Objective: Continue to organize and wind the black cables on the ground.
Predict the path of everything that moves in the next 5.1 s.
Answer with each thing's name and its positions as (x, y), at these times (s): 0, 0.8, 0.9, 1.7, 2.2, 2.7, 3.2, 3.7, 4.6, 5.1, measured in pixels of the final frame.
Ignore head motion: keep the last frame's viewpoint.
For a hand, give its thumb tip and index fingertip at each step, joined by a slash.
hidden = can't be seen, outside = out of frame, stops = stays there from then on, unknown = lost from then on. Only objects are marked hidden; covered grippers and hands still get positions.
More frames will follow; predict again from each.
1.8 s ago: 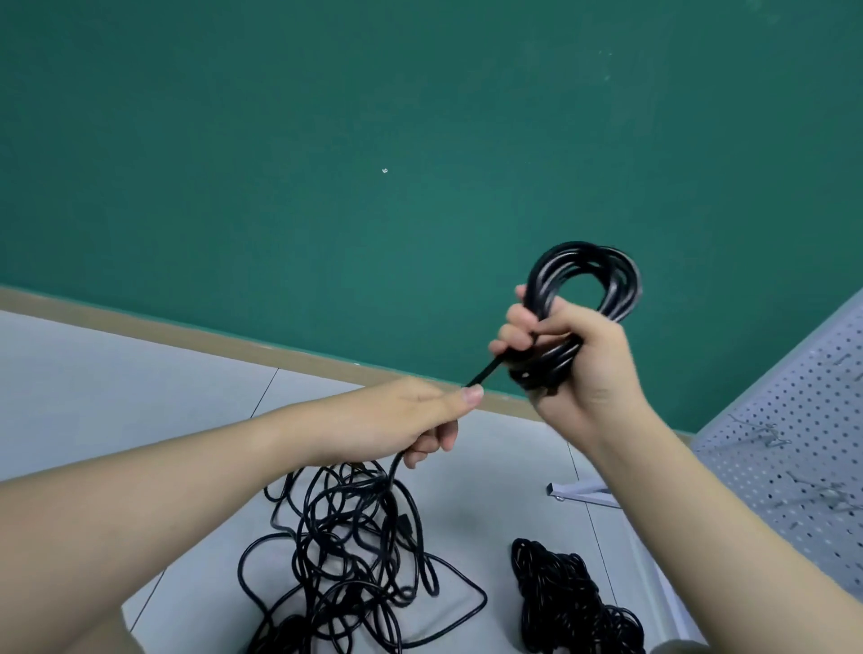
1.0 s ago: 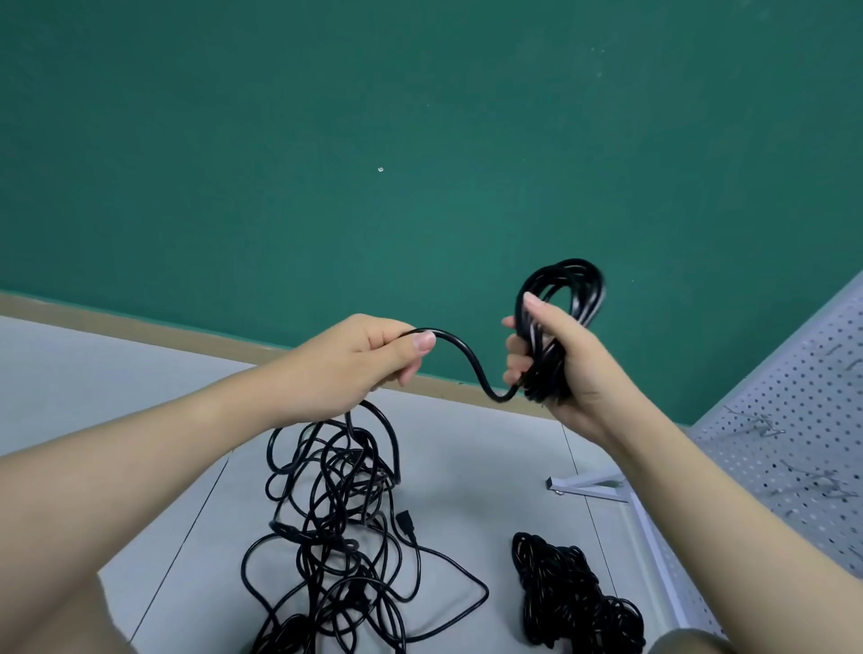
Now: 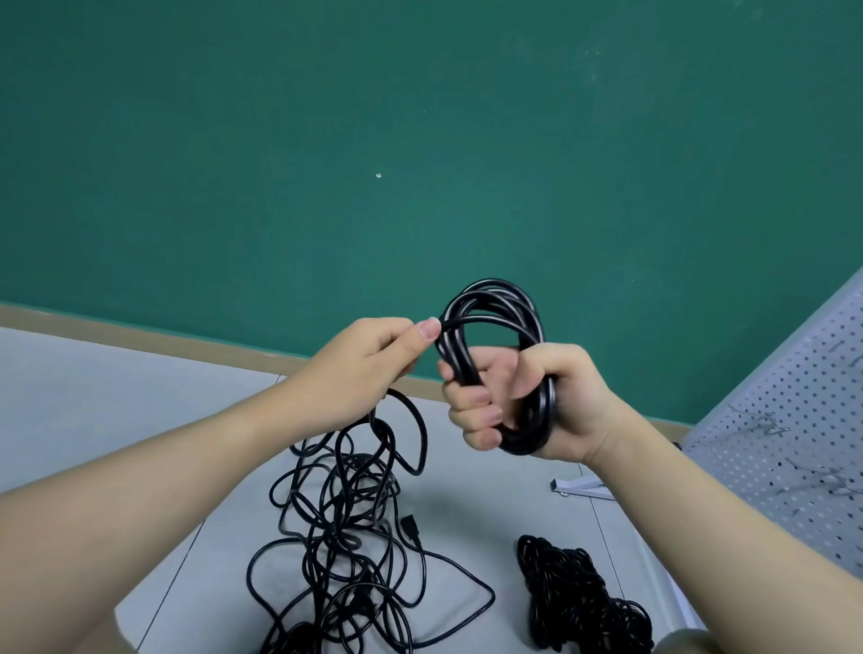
long black cable: (496, 364) (499, 340) (490, 341) (580, 297) (630, 304) (482, 354) (449, 393) (510, 361) (488, 348) (532, 320)
left hand: (437, 321)/(395, 368) (424, 300)/(402, 357) (428, 303)/(403, 364) (482, 354)/(444, 421) (416, 356)/(343, 367) (461, 350)/(426, 383) (451, 345)/(372, 357) (442, 299)/(409, 348) (457, 322)/(435, 396) (474, 333)/(431, 396)
right hand: (509, 395)/(446, 377) (475, 350)/(421, 334) (461, 353)/(422, 340) (550, 284)/(535, 273) (593, 277)/(590, 285) (454, 336)/(445, 364) (440, 414)/(396, 418) (516, 387)/(446, 367) (466, 374)/(409, 337) (496, 309)/(479, 294)

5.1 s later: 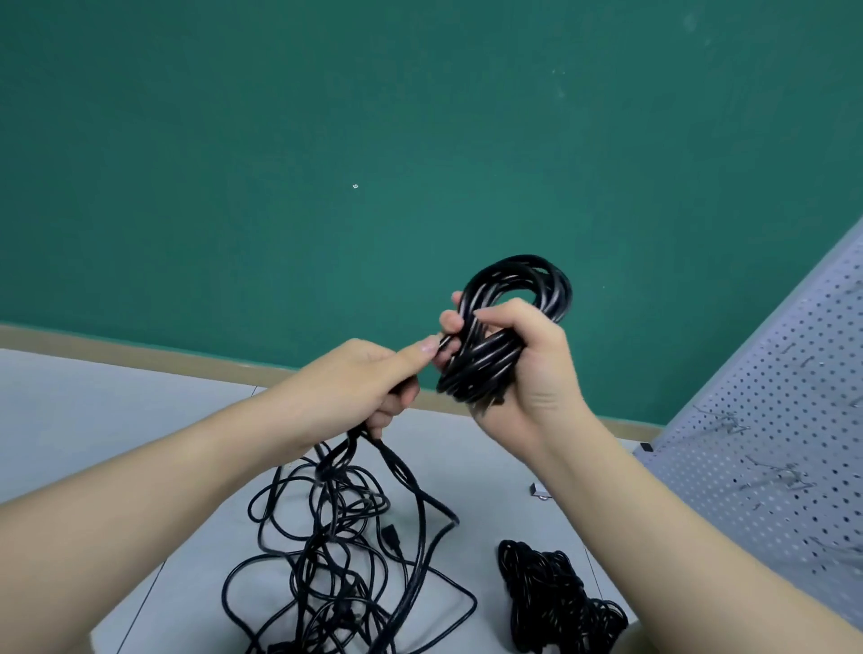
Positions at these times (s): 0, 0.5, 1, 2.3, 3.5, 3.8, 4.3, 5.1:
long black cable: (502, 329) (530, 313) (561, 314) (536, 335) (582, 317) (583, 315) (425, 379) (455, 414)
left hand: (447, 342)/(405, 404) (414, 391)/(408, 412) (390, 351)/(375, 391) (390, 460)/(391, 457) (430, 379)/(369, 404) (390, 359)/(358, 382) (431, 339)/(415, 365) (404, 308)/(352, 358)
right hand: (467, 319)/(451, 304) (505, 292)/(489, 280) (540, 294)/(531, 289) (510, 330)/(501, 317) (556, 312)/(533, 289) (554, 291)/(536, 291) (394, 369)/(374, 382) (470, 429)/(379, 453)

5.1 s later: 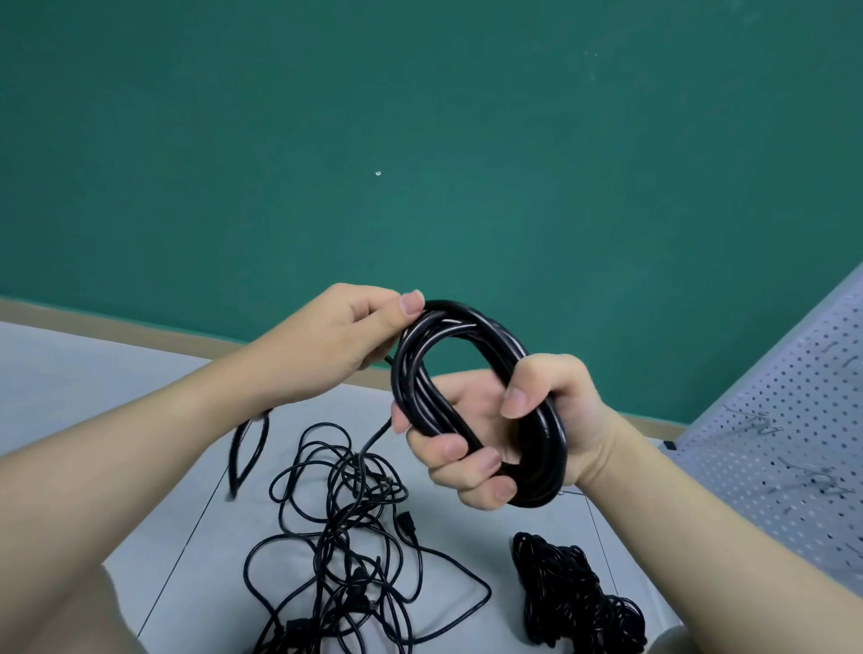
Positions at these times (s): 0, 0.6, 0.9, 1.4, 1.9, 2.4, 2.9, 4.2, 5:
long black cable: (479, 402) (525, 336) (506, 339) (510, 332) (604, 294) (608, 305) (494, 366) (449, 437) (518, 385)
left hand: (428, 293)/(375, 343) (426, 327)/(395, 377) (455, 344)/(429, 406) (457, 350)/(432, 434) (456, 411)/(420, 455) (470, 387)/(397, 413) (463, 351)/(451, 379) (453, 380)/(403, 363) (417, 347)/(396, 376)
right hand: (495, 416)/(402, 437) (520, 354)/(446, 316) (490, 369)/(426, 326) (470, 343)/(437, 305) (583, 270)/(557, 252) (578, 288)/(549, 273) (466, 358)/(422, 375) (444, 463)/(380, 463) (521, 404)/(440, 378)

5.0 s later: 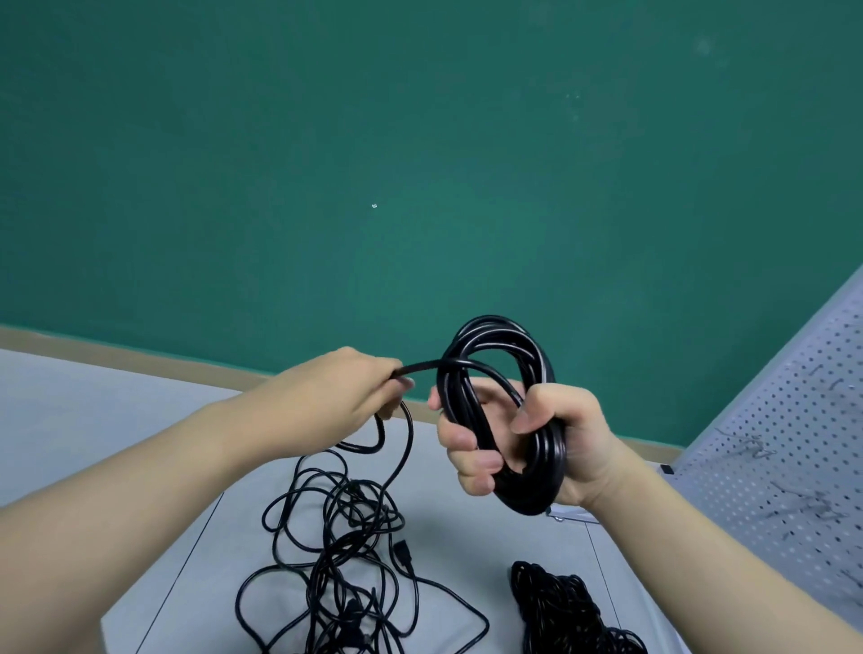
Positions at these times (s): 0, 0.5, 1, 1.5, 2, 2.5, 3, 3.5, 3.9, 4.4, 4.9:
long black cable: (503, 413) (542, 382) (482, 402) (473, 391) (515, 356) (553, 342) (495, 399) (439, 428) (444, 440) (519, 366) (516, 367)
left hand: (407, 376)/(387, 404) (418, 376)/(370, 392) (413, 352)/(408, 414) (437, 360)/(363, 400) (432, 369)/(404, 395) (467, 388)/(418, 439) (449, 371)/(443, 390) (453, 355)/(397, 369) (428, 335)/(406, 353) (406, 349)/(377, 392) (453, 366)/(429, 410)
right hand: (502, 432)/(426, 407) (540, 387)/(465, 358) (463, 412)/(419, 407) (454, 402)/(401, 379) (511, 342)/(453, 315) (538, 321)/(507, 310) (464, 385)/(443, 393) (418, 439)/(383, 430) (439, 442)/(365, 441) (520, 362)/(450, 334) (508, 367)/(445, 343)

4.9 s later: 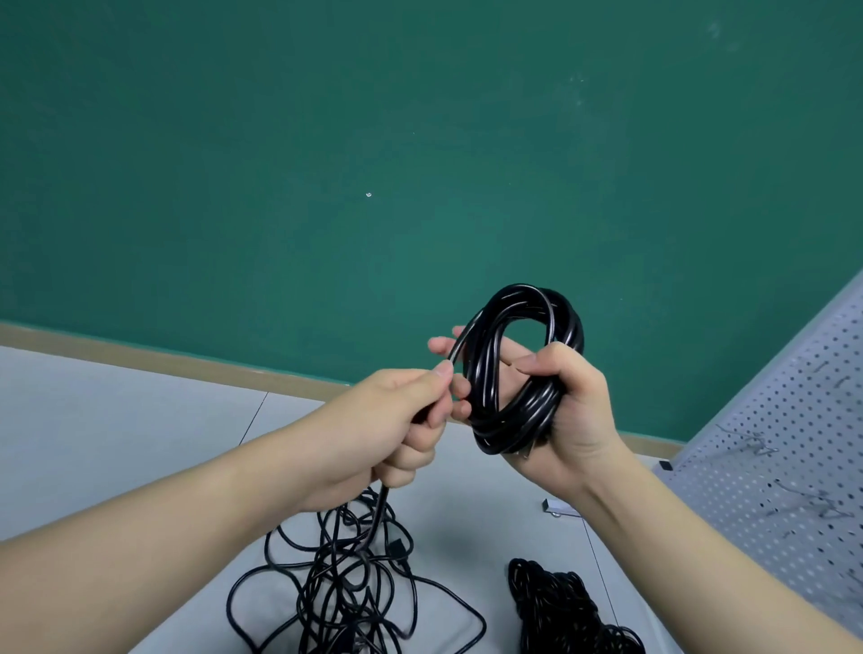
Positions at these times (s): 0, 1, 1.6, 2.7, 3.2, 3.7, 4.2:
long black cable: (520, 368) (651, 328) (511, 374) (476, 392) (527, 369) (511, 364) (590, 354)
left hand: (453, 366)/(427, 414) (393, 367)/(355, 397) (444, 329)/(432, 360) (411, 314)/(405, 385) (440, 393)/(422, 445) (452, 394)/(428, 445) (421, 427)/(385, 459)
right hand: (513, 369)/(444, 342) (632, 303)/(618, 305) (484, 349)/(461, 367) (476, 392)/(400, 383) (507, 373)/(479, 356) (507, 348)/(468, 343) (570, 335)/(564, 342)

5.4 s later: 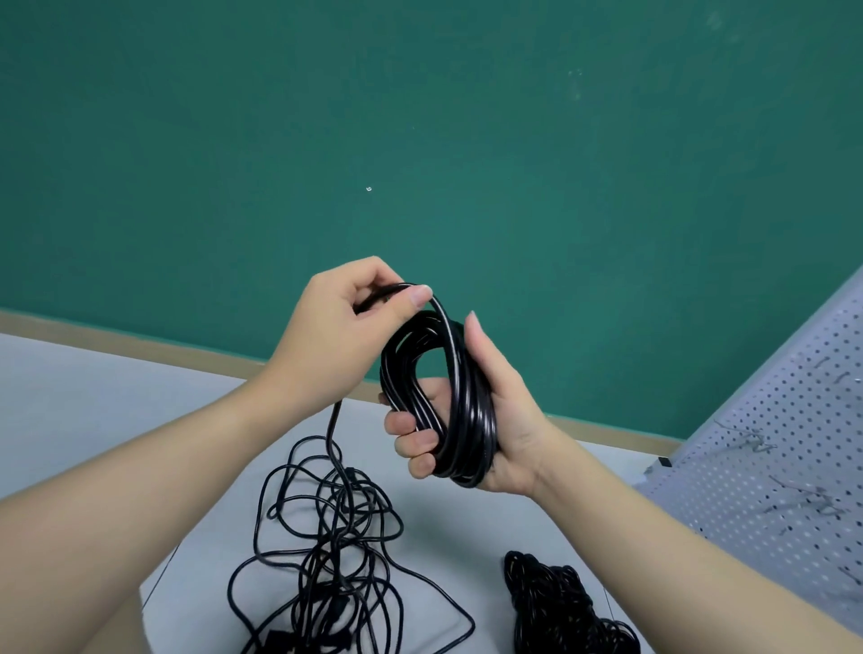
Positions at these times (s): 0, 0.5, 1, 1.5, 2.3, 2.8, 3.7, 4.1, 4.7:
long black cable: (441, 391) (438, 400) (539, 344) (502, 349) (560, 331) (446, 382) (459, 352) (482, 341) (458, 369)
left hand: (428, 292)/(410, 313) (422, 285)/(393, 334) (414, 348)/(374, 379) (454, 389)/(417, 435) (397, 389)/(339, 394) (395, 321)/(387, 342) (395, 308)/(394, 354) (414, 354)/(404, 398) (421, 453)/(384, 481)
right hand: (450, 321)/(386, 405) (430, 396)/(371, 393) (523, 329)/(518, 344) (480, 339)/(442, 348) (528, 322)/(530, 328) (422, 353)/(414, 381) (453, 326)/(384, 341) (448, 326)/(417, 333) (429, 359)/(399, 379)

